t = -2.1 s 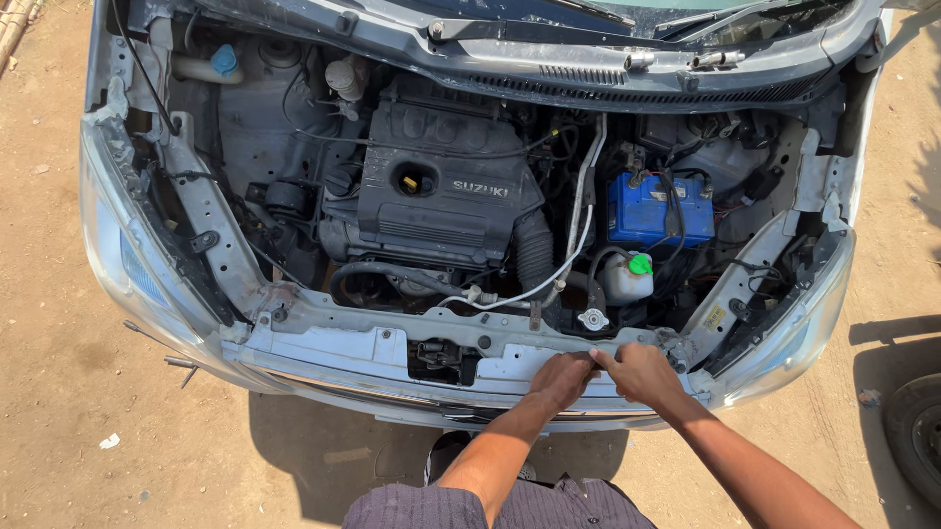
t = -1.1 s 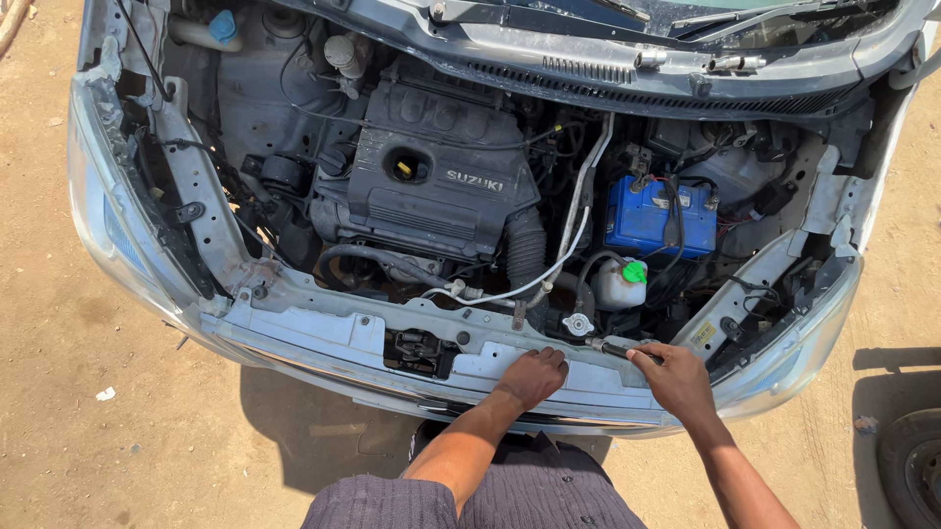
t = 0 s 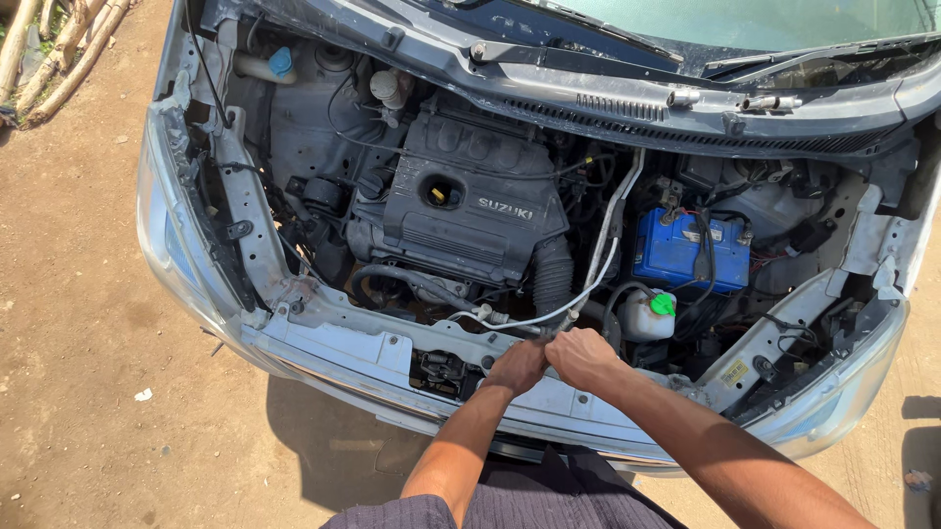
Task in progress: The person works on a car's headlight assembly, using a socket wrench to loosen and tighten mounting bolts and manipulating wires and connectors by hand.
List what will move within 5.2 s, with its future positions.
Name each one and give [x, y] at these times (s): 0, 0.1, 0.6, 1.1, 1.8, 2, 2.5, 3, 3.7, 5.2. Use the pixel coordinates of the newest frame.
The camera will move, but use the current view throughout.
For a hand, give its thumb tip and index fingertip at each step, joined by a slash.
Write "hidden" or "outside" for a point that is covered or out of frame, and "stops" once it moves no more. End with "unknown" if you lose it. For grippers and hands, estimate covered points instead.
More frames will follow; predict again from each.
ratchet socket wrench with black handle: [550, 342] [548, 345] [554, 355] [550, 348] [573, 359] [558, 354] [470, 313] [399, 340] [401, 334] hidden
left hand: [545, 360]/[550, 346] [544, 359]/[549, 347] [539, 361]/[546, 349] [535, 355]/[538, 352] [520, 374]/[526, 361] [445, 373]/[448, 367] [380, 341]/[388, 312] [381, 345]/[392, 321] [395, 347]/[403, 337] [392, 349]/[403, 338]
right hand: [566, 364]/[571, 365] [556, 361]/[563, 366] [559, 349]/[563, 354] [555, 354]/[563, 363] [577, 366]/[584, 373] [579, 361]/[576, 357] [475, 324]/[481, 310] [400, 351]/[408, 355] [406, 353]/[410, 355] [404, 362]/[406, 363]

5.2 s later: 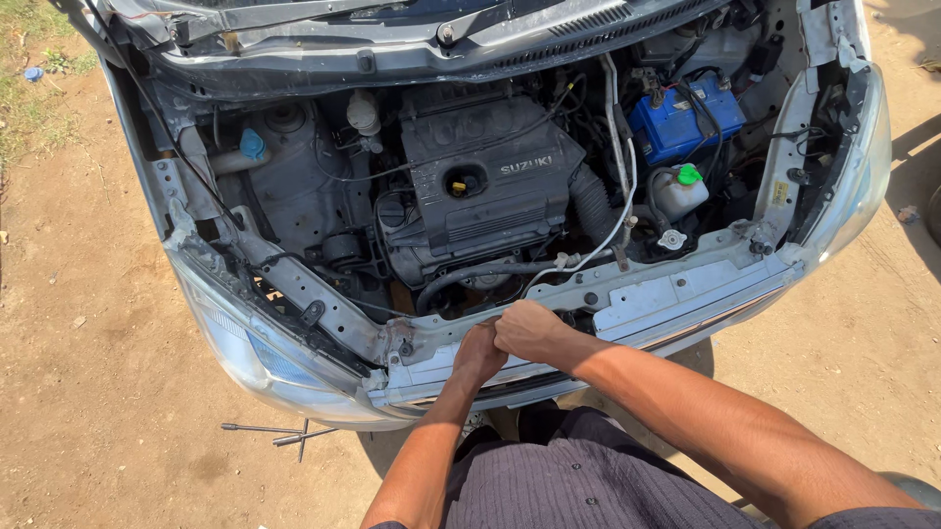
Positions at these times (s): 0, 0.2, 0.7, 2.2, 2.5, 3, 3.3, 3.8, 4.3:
ratchet socket wrench with black handle: hidden hidden hidden [514, 326] [511, 340] [372, 371] [386, 377] [401, 378] [387, 372]
left hand: [502, 338]/[504, 324] [498, 340]/[506, 327] [503, 340]/[502, 330] [453, 381]/[447, 381] [398, 385]/[398, 382] [366, 392]/[375, 404] [401, 352]/[412, 372] stops
right hand: [522, 340]/[524, 341] [506, 341]/[522, 335] [503, 342]/[521, 337] [522, 331]/[526, 323] [508, 340]/[518, 339] [368, 376]/[385, 384] [377, 398]/[382, 390] [387, 373]/[383, 385] [368, 398]/[380, 398]

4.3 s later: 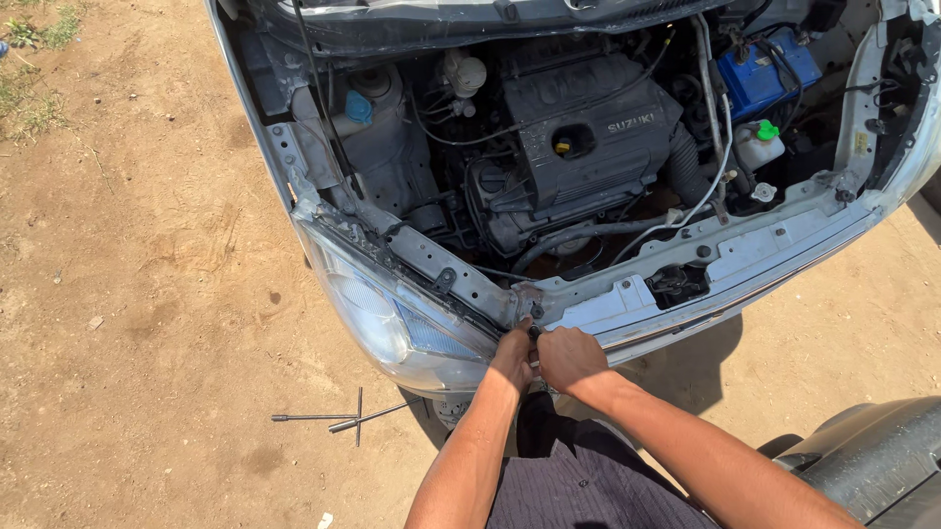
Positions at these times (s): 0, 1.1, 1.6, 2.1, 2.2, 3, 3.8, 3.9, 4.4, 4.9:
ratchet socket wrench with black handle: [537, 336] [546, 337] [535, 328] [547, 331] [535, 321] [549, 341] [541, 334] [556, 342] [615, 349] [604, 332]
left hand: [526, 317]/[542, 331] [523, 322]/[536, 328] [522, 322]/[539, 331] [520, 315]/[538, 325] [521, 313]/[539, 321] [526, 314]/[545, 326] [528, 313]/[548, 327] [530, 313]/[549, 327] [549, 342]/[554, 347] [541, 340]/[541, 338]
right hand: [545, 362]/[554, 361] [544, 328]/[544, 332] [541, 341]/[544, 348] [535, 331]/[532, 336] [539, 335]/[536, 336] [546, 343]/[550, 353] [548, 342]/[551, 341] [554, 343]/[555, 348] [616, 364]/[619, 351] [606, 347]/[603, 334]

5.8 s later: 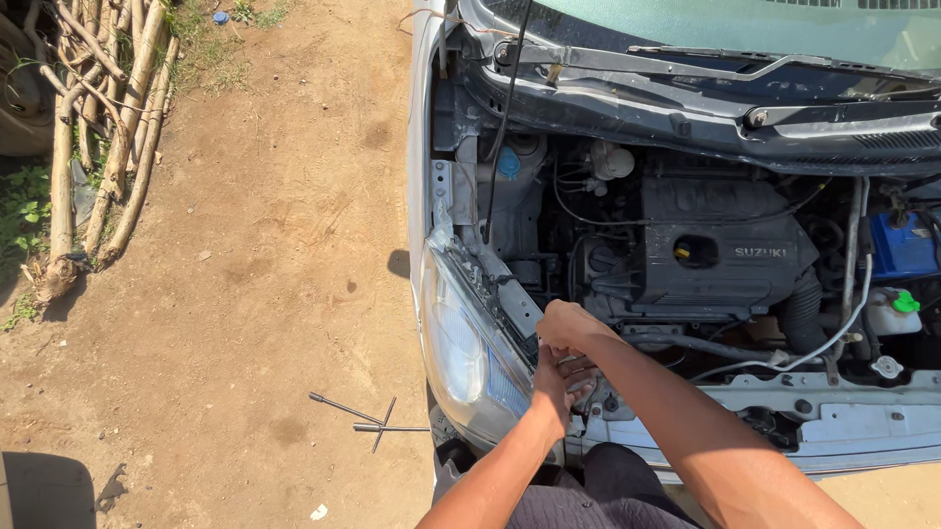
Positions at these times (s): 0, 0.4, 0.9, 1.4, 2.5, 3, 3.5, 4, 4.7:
ratchet socket wrench with black handle: [560, 348] [556, 348] [550, 347] [537, 345] [524, 364] [551, 354] [551, 357] [552, 358] [558, 349]
left hand: [547, 344]/[575, 350] [522, 328]/[567, 330] [533, 340]/[561, 348] [537, 336]/[564, 335] [539, 358]/[544, 354] [560, 358]/[555, 342] [562, 365]/[556, 348] [563, 359]/[558, 343] [558, 353]/[554, 335]
right hand: [547, 333]/[554, 338] [540, 350]/[541, 349] [549, 338]/[556, 348] [538, 349]/[540, 351] [549, 370]/[543, 360] [561, 360]/[559, 350] [570, 370]/[550, 357] [571, 364]/[556, 359] [559, 358]/[569, 346]

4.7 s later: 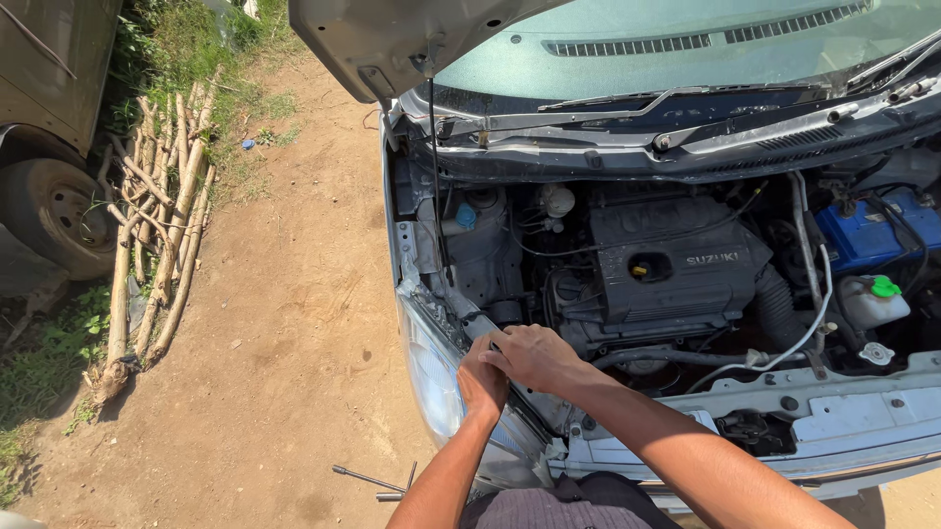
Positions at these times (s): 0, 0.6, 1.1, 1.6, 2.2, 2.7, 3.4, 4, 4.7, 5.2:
ratchet socket wrench with black handle: [497, 350] [499, 355] [587, 293] [613, 345] [546, 322] [435, 271] [421, 242] [408, 248] hidden hidden
left hand: [501, 355]/[495, 339] [507, 355]/[501, 341] [500, 373]/[502, 371] [510, 363]/[504, 369] [534, 350]/[526, 324] [408, 311]/[393, 292] [370, 323]/[375, 317] [377, 316]/[383, 312] [373, 326]/[379, 323] [386, 332]/[391, 329]
right hand: [492, 355]/[504, 345] [503, 358]/[501, 347] [595, 297]/[596, 278] [623, 343]/[628, 325] [541, 322]/[538, 306] [437, 280]/[444, 274] [417, 239]/[426, 245] [405, 259]/[419, 251] [414, 220]/[420, 223] [408, 219]/[411, 224]

